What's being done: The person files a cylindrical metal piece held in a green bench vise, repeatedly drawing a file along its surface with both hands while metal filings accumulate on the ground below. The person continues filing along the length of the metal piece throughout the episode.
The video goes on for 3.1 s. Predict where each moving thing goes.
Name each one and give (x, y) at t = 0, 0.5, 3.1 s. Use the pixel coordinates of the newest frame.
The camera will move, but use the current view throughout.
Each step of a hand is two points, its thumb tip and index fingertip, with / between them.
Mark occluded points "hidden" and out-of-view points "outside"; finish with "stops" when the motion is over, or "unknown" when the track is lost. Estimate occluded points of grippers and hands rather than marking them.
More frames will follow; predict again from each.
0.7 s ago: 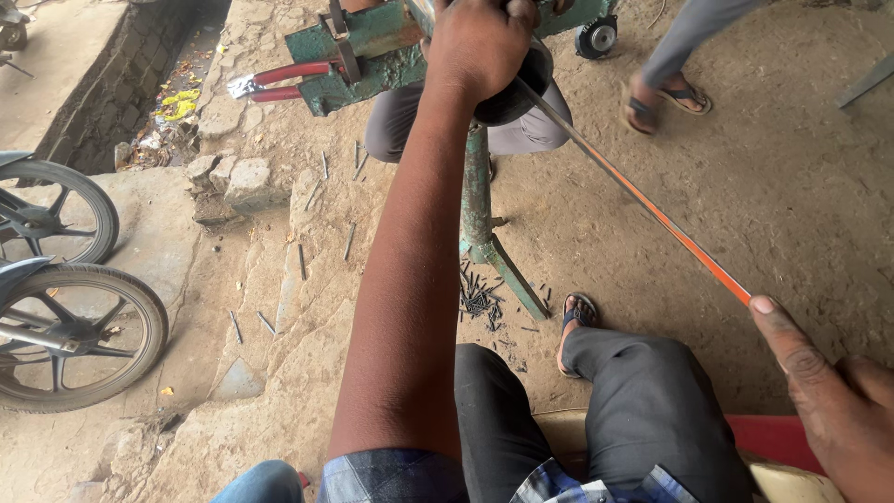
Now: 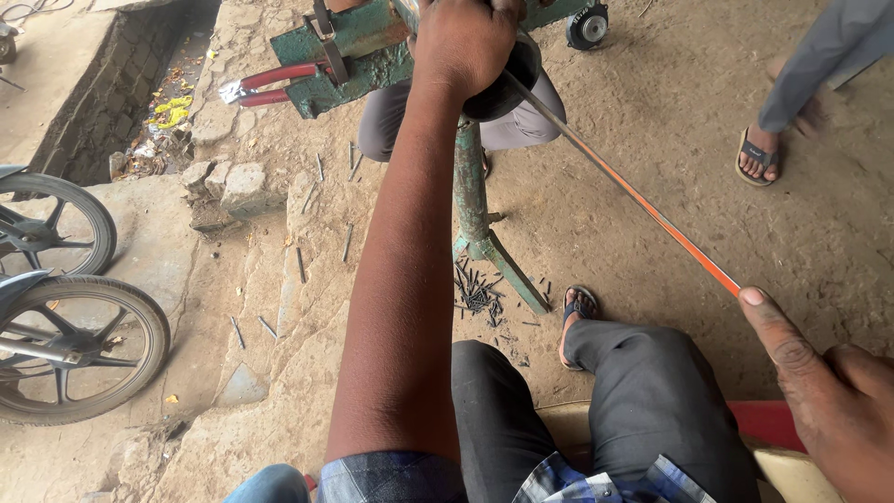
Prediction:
orange-framed hacksaw: (665, 224) (668, 228) (624, 265)
right hand: (788, 365)/(754, 311) (771, 366)/(755, 309) (792, 164)/(728, 138)

